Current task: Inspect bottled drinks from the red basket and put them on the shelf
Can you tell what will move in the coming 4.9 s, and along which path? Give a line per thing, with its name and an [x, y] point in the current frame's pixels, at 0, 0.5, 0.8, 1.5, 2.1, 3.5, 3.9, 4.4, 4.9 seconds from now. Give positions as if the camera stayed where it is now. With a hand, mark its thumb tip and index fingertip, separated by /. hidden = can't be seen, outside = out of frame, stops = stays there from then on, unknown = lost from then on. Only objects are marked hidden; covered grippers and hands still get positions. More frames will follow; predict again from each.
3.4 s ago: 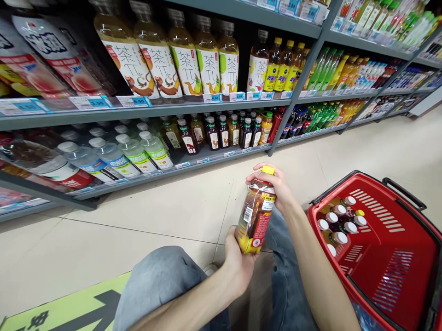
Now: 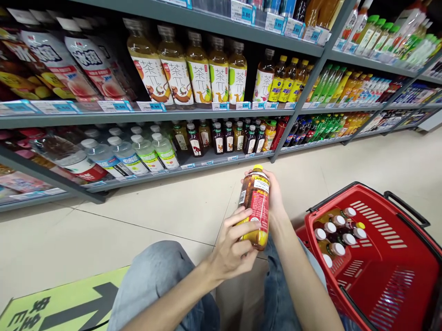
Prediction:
iced tea bottle with yellow cap: [254, 208] [254, 207] [254, 208] [257, 212] [259, 210] [272, 219] [271, 200] [258, 194] [264, 199]
left hand: [253, 239]/[252, 251] [252, 237]/[253, 250] [254, 239]/[254, 254] [272, 259]/[268, 263] [272, 264]/[281, 266] [272, 278]/[277, 282] [247, 234]/[271, 230] [252, 217]/[246, 197] [249, 211]/[251, 200]
right hand: [262, 170]/[253, 172] [262, 171]/[254, 172] [262, 170]/[253, 172] [251, 176]/[251, 182] [260, 174]/[256, 174] [294, 178]/[284, 174] [295, 173]/[288, 168] [282, 169]/[277, 169] [288, 164]/[280, 164]

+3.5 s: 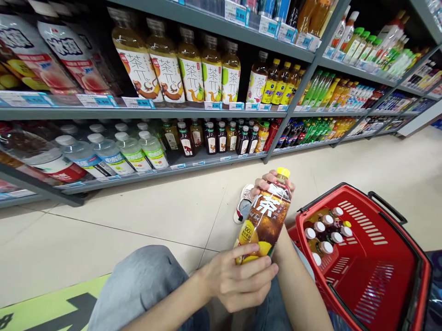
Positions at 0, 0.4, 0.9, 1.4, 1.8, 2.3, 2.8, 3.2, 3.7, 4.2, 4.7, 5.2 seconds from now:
iced tea bottle with yellow cap: [264, 221] [262, 201] [250, 196] [256, 201] [253, 209] [252, 217] [255, 221] [249, 205] [245, 207] [246, 212] [241, 206] [201, 245]
left hand: [263, 280]/[268, 284] [239, 236]/[262, 232] [244, 219]/[237, 199] [240, 213]/[243, 201] [236, 219]/[253, 230] [250, 242]/[256, 254] [256, 252]/[247, 271] [225, 215]/[230, 210] [226, 217]/[233, 212] [228, 217]/[250, 224] [238, 241]/[220, 210] [202, 207]/[209, 178]
right hand: [286, 179]/[276, 176] [287, 174]/[280, 170] [274, 170]/[269, 171] [280, 166]/[272, 166] [276, 172]/[267, 171] [272, 177]/[265, 178] [282, 179]/[275, 184] [271, 172]/[266, 176] [259, 173]/[255, 176] [252, 178]/[248, 177] [243, 190]/[242, 176] [187, 236]/[195, 196]

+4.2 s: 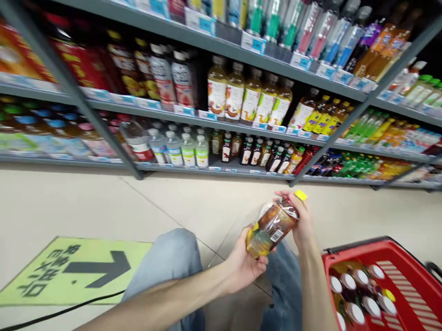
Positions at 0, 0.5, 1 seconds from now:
iced tea bottle with yellow cap: [274, 226] [272, 219] [235, 241]
left hand: [254, 226]/[273, 240] [267, 250]/[253, 216] [248, 207]/[252, 185]
right hand: [288, 195]/[282, 194] [277, 204]/[275, 191] [226, 229]/[234, 197]

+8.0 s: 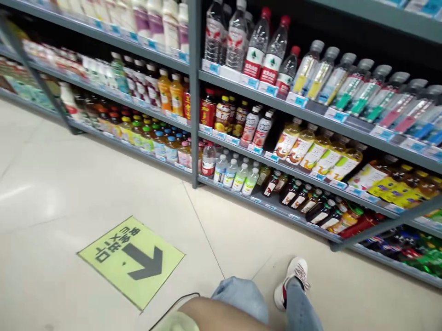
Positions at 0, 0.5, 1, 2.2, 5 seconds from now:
iced tea bottle with yellow cap: hidden hidden [335, 240] [357, 242] [374, 269]

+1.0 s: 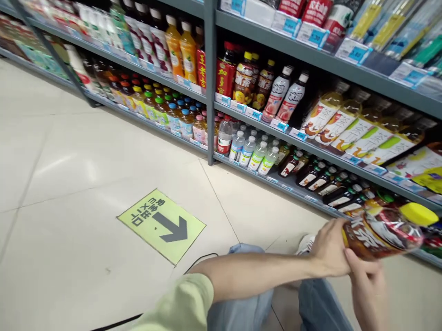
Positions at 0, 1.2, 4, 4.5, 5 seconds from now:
iced tea bottle with yellow cap: [383, 234] [419, 242] outside outside [422, 264]
left hand: [376, 273]/[355, 224] [394, 276]/[380, 223] [390, 311]/[415, 251] [394, 312]/[412, 250] [387, 259]/[388, 218]
right hand: [342, 253]/[346, 244] [372, 252]/[385, 242] unknown

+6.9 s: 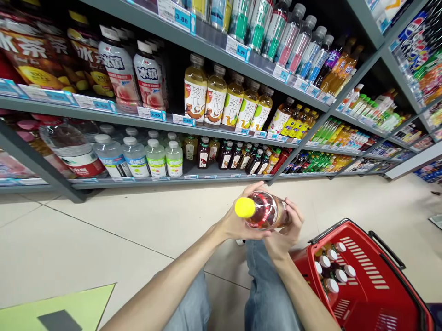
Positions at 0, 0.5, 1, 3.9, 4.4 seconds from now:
iced tea bottle with yellow cap: [264, 211] [266, 217] [238, 227] [78, 62] [78, 62]
left hand: [270, 239]/[262, 183] [274, 257]/[265, 192] [236, 256]/[225, 216] [122, 105]/[130, 100] unknown
right hand: [265, 218]/[286, 208] [259, 227]/[281, 210] [235, 233]/[244, 213] [228, 264]/[227, 265] unknown

